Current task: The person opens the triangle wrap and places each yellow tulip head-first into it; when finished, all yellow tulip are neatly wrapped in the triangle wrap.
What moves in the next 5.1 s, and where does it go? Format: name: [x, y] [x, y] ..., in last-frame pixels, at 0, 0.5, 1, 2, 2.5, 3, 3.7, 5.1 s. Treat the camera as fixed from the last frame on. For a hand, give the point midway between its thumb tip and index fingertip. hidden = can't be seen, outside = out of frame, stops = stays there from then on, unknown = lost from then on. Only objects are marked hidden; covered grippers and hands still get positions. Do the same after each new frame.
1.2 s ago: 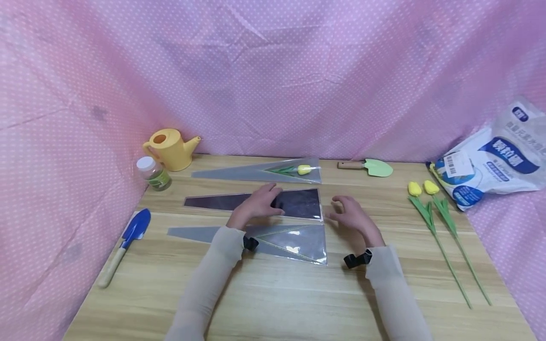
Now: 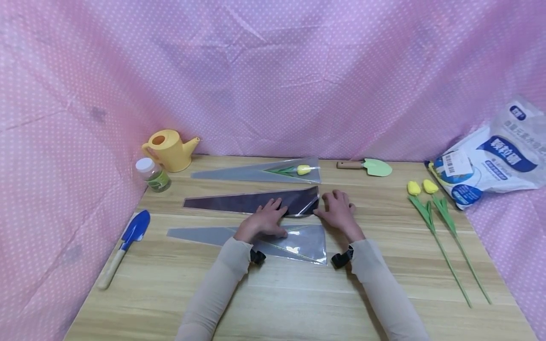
right hand: [318, 205] [312, 196] [319, 191] [320, 190] [322, 191] [318, 194] [310, 191] [320, 201]

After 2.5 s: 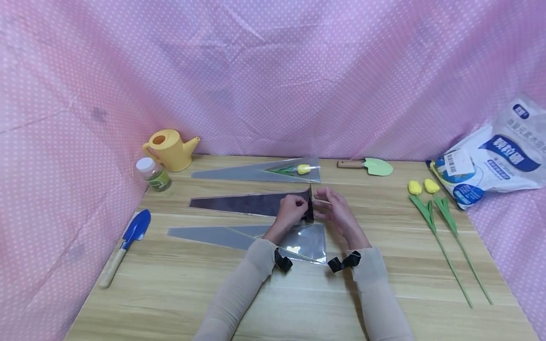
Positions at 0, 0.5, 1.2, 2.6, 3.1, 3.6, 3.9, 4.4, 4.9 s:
right hand: [322, 190] [318, 193] [310, 190] [320, 200] [324, 202] [326, 204] [332, 196] [389, 200] [420, 212]

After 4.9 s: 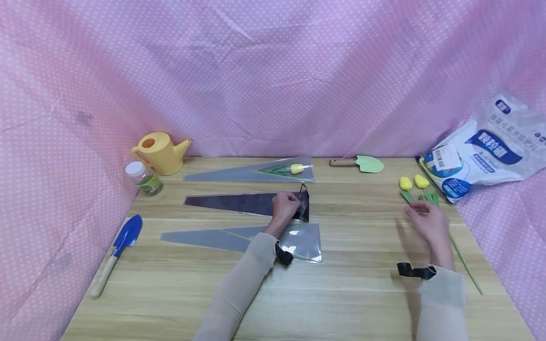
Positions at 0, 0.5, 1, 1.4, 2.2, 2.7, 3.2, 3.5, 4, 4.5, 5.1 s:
yellow tulip: [421, 218] [421, 218] [424, 222] [425, 223] [415, 213] [409, 208] [402, 204] [398, 203] [398, 198] [396, 192] [373, 187]
right hand: [411, 207] [431, 222] [433, 234] [435, 234] [424, 228] [409, 222] [401, 214] [396, 211] [392, 205] [386, 194] [365, 186]

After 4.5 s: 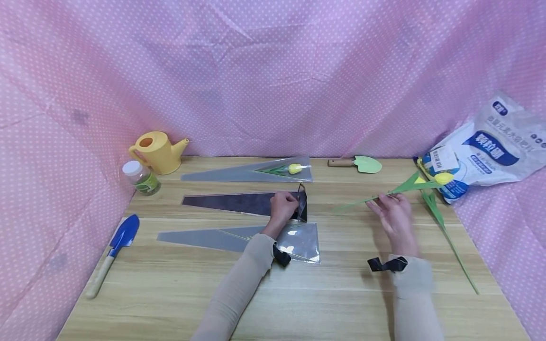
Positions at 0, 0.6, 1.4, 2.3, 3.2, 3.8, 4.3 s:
yellow tulip: [394, 192] [371, 187] [371, 186] [348, 187] [342, 186] [322, 190] [320, 190]
left hand: [296, 205] [296, 205] [296, 205] [298, 196] stops
right hand: [383, 195] [363, 186] [360, 185] [337, 188] [345, 183] [325, 187] [333, 183]

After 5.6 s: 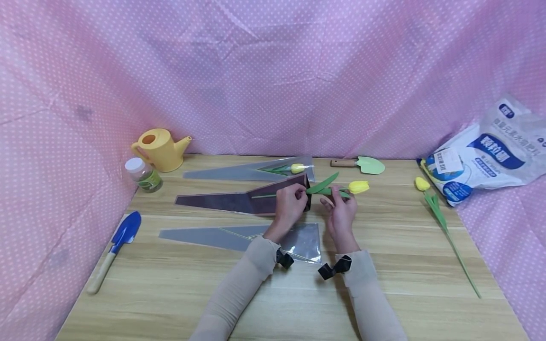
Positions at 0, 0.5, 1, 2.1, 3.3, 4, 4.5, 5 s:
yellow tulip: [312, 191] [307, 193] [309, 191] [303, 192] [304, 195] [302, 196] [300, 197] [294, 198]
right hand: [336, 186] [327, 189] [336, 188] [330, 189] [333, 189] [348, 184] [346, 186] [338, 185]

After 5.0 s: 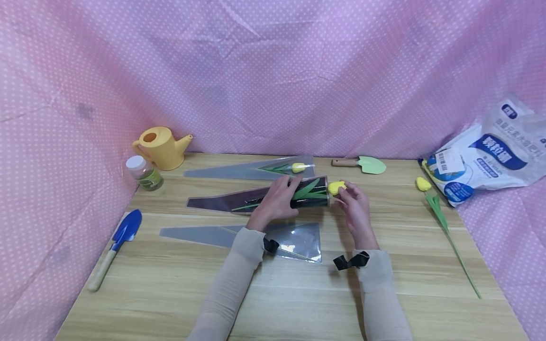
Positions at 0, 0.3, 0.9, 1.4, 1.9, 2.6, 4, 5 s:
yellow tulip: [295, 197] [294, 197] [288, 197] [277, 199] [267, 200] [261, 200] [261, 196] [262, 195]
left hand: [299, 193] [299, 193] [299, 192] [297, 191] [296, 191] [289, 193] [287, 199] [287, 239]
right hand: [339, 185] [339, 186] [333, 189] [328, 186] [320, 189] [314, 205] [319, 207] [321, 245]

